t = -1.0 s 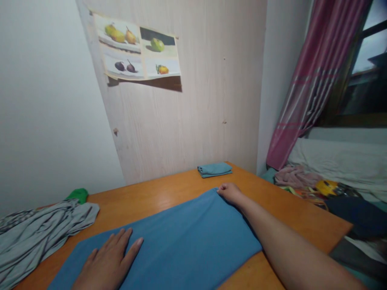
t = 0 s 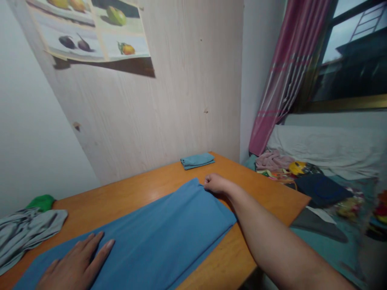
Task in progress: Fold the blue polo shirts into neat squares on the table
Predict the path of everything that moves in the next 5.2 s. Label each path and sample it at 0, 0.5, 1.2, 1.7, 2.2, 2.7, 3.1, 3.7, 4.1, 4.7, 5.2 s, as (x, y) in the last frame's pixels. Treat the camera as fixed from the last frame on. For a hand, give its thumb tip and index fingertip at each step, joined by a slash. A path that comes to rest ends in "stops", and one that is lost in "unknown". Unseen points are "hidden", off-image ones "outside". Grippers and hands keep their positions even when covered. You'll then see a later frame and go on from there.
blue polo shirt: (147, 237) (146, 246) (153, 247) (149, 241) (151, 240) (150, 242) (153, 248) stops
right hand: (208, 189)/(207, 189) (186, 197)/(186, 194) (184, 196)/(188, 186) (183, 201)/(187, 189) (184, 201)/(191, 188) (182, 198)/(187, 185) (182, 204)/(187, 190) unknown

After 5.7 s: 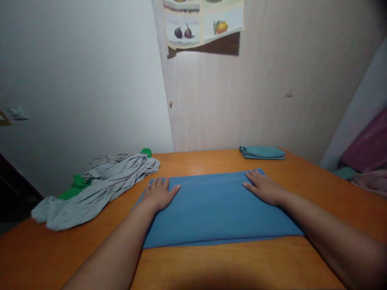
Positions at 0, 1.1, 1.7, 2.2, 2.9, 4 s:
blue polo shirt: (213, 208) (204, 205) (203, 205) (202, 203) (213, 205) (216, 205)
left hand: (180, 187)/(169, 179) (218, 216)/(212, 197) (218, 221)/(208, 197) (220, 222)/(209, 199) (218, 223)/(208, 199) (150, 205)/(138, 207)
right hand: (244, 185)/(246, 174) (217, 211)/(220, 193) (241, 215)/(245, 195) (269, 203)/(274, 189) (204, 201)/(207, 188) (193, 208)/(202, 187)

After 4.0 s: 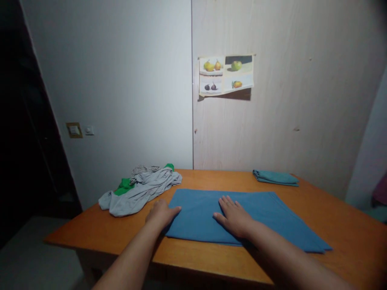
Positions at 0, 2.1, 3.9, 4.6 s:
blue polo shirt: (233, 216) (246, 219) (246, 216) (242, 216)
left hand: (179, 207)/(168, 208) (227, 207)/(228, 203) (246, 226)/(237, 208) (248, 227)/(238, 208)
right hand: (213, 214)/(219, 200) (251, 188)/(244, 188) (264, 187)/(258, 190) (283, 210)/(293, 212)

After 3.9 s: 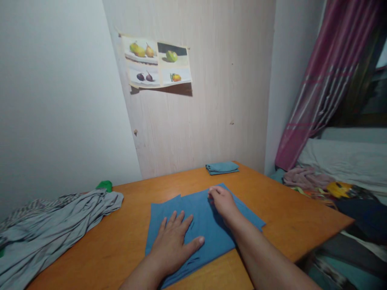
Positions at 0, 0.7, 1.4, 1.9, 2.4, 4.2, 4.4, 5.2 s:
blue polo shirt: (201, 226) (199, 224) (200, 227) (191, 232) (192, 232) (166, 234) (167, 231) (172, 232)
right hand: (214, 186)/(210, 190) (232, 201)/(239, 200) (226, 201)/(224, 198) (203, 219)/(199, 210) (210, 201)/(214, 207) (152, 248)/(161, 227) outside/(159, 232) outside/(151, 266)

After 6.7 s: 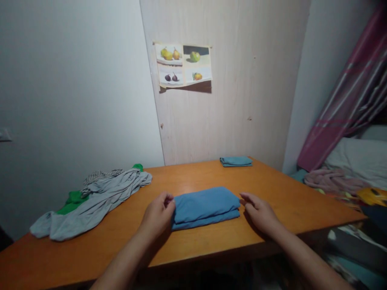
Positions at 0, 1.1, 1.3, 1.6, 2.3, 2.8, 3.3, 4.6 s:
left hand: (174, 202)/(174, 204) (181, 206)/(188, 199) (177, 223)/(186, 217) (175, 223)/(182, 219) (176, 212)/(171, 201) (171, 210)/(172, 207) (210, 205)/(204, 194) (173, 206)/(176, 197)
right hand: (247, 203)/(239, 194) (232, 202)/(222, 194) (236, 216)/(224, 207) (235, 219)/(221, 207) (227, 213)/(222, 204) (228, 201)/(223, 198) (210, 196)/(211, 191) (193, 210)/(197, 197)

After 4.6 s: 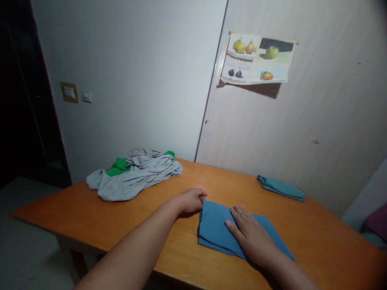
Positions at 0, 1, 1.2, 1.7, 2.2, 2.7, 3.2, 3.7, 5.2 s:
blue polo shirt: (239, 231) (238, 232) (237, 232) (237, 229) (236, 229) (234, 224) (236, 225) (239, 226) (240, 229)
left hand: (202, 209)/(206, 199) (203, 204)/(204, 199) (202, 204)/(203, 200) (208, 216)/(206, 210) (209, 205)/(208, 203) (236, 221)/(229, 208) unknown
right hand: (227, 225)/(230, 210) (226, 226)/(229, 209) (227, 225)/(229, 209) (228, 219)/(229, 208) (226, 222)/(227, 206) (239, 221)/(230, 210) (279, 229)/(269, 224) (286, 247)/(276, 249) (297, 265)/(297, 265)

